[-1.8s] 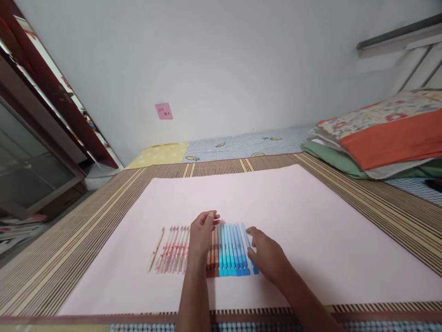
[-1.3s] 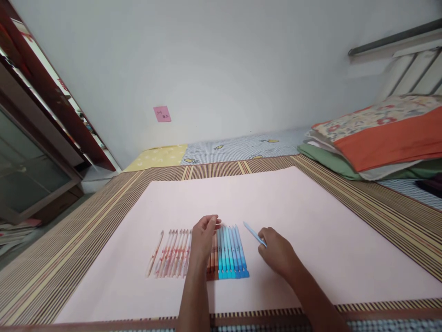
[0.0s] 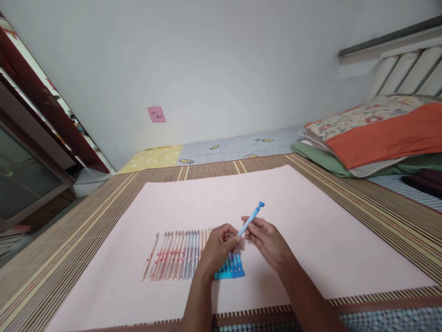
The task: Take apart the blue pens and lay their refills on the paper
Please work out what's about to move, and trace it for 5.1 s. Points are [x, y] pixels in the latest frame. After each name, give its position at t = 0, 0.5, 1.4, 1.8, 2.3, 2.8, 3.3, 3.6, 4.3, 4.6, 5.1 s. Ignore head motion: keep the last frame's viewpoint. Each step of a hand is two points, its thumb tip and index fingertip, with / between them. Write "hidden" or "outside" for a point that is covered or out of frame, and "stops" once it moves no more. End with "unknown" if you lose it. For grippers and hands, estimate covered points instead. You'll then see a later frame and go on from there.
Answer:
light blue pen (front barrel): [249, 221] [252, 225] [250, 227] [252, 222] [253, 222] [250, 223] [251, 223] [247, 223] [245, 224] [238, 223] [235, 224]
left hand: [244, 236]/[239, 238] [245, 238]/[238, 239] [242, 231]/[249, 244] [248, 235]/[242, 239] [242, 229]/[246, 239] [235, 221]/[240, 231] [236, 223]/[236, 223] [228, 217]/[235, 232] [233, 223]/[234, 223] [225, 217]/[225, 227] [225, 218]/[224, 224]
right hand: [250, 223]/[243, 219] [247, 221]/[244, 225] [254, 220]/[243, 218] [250, 221]/[247, 224] [252, 221]/[246, 221] [250, 220]/[245, 221] [251, 219]/[246, 220] [248, 221]/[243, 220] [246, 223]/[241, 222] [259, 216]/[247, 213] [249, 220]/[247, 222]

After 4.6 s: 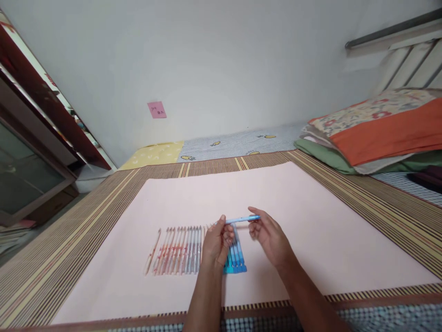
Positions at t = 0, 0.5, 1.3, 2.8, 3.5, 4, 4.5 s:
light blue pen (front barrel): [240, 219] [237, 220] [219, 218] [226, 217] [232, 218] [233, 220] [234, 221]
blue pen rear barrel with topper: hidden hidden [255, 216] [233, 245] [239, 247] stops
white pen refill: hidden hidden [229, 214] [260, 211] [246, 220] stops
left hand: [227, 214]/[227, 223] [226, 215]/[225, 221] [213, 213]/[217, 221] [225, 216]/[226, 217] [236, 217]/[236, 215] [234, 216]/[235, 214] [238, 217]/[241, 216]
right hand: [261, 212]/[250, 209] [251, 217]/[249, 218] [257, 219]/[254, 214] [272, 206]/[269, 209] [247, 217]/[246, 220] [250, 217]/[249, 214] [243, 220]/[240, 218]

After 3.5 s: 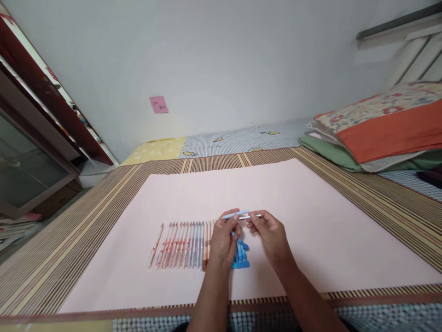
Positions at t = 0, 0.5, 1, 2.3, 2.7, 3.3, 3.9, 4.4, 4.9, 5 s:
light blue pen (front barrel): [235, 214] [235, 217] [236, 217] [272, 189] stops
blue pen rear barrel with topper: [241, 243] [241, 241] [242, 243] [230, 233] [231, 234] stops
left hand: [239, 214]/[238, 211] [237, 212]/[238, 210] [241, 214]/[243, 213] [223, 209]/[225, 207] [224, 209]/[227, 207] stops
right hand: [250, 213]/[249, 217] [253, 213]/[252, 210] [246, 216]/[243, 215] [281, 187]/[275, 187] [278, 190]/[273, 190] [275, 187]/[270, 188] [282, 187]/[279, 185] stops

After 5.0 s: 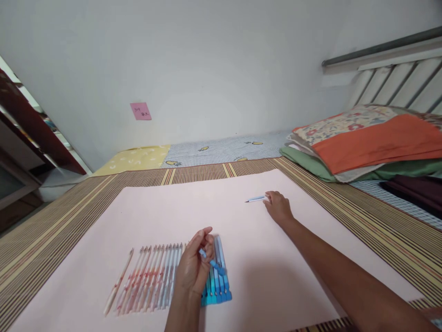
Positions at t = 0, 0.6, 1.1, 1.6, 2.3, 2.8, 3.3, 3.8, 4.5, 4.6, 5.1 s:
blue pen rear barrel with topper: [213, 264] [210, 259] [230, 232] [258, 205] [259, 203] [257, 201] [257, 201] [255, 200] stops
left hand: [205, 231]/[211, 229] [204, 232]/[210, 228] [195, 228]/[203, 223] [200, 230]/[205, 227] [202, 231]/[209, 228] [205, 232]/[210, 229] [206, 233]/[212, 229] [208, 233]/[213, 230] stops
right hand: [266, 200]/[265, 195] [219, 269]/[217, 262] [235, 242]/[234, 241] [266, 208]/[264, 209] [266, 202]/[264, 203] [264, 200]/[263, 201] [261, 201]/[257, 195] [257, 200]/[254, 200] [257, 199]/[255, 202] [257, 199]/[254, 201] [257, 198]/[253, 195]

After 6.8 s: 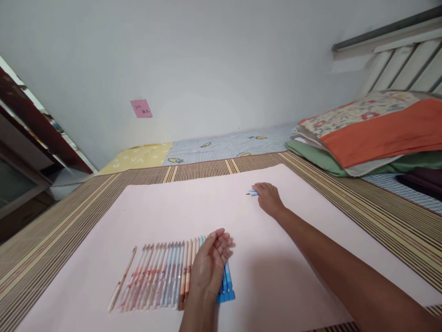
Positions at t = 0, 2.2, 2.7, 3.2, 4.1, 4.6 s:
right hand: [262, 196]/[252, 188] outside outside outside outside outside

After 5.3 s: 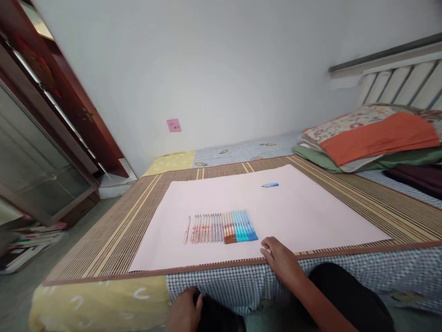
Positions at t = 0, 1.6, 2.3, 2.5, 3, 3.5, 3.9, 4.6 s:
light blue pen with topper: [251, 224] [266, 200] [257, 197] [256, 198] [253, 199] stops
right hand: [265, 248]/[263, 250] [280, 204]/[279, 210] [259, 193]/[255, 196] [256, 193]/[253, 198] [251, 197]/[248, 200] stops

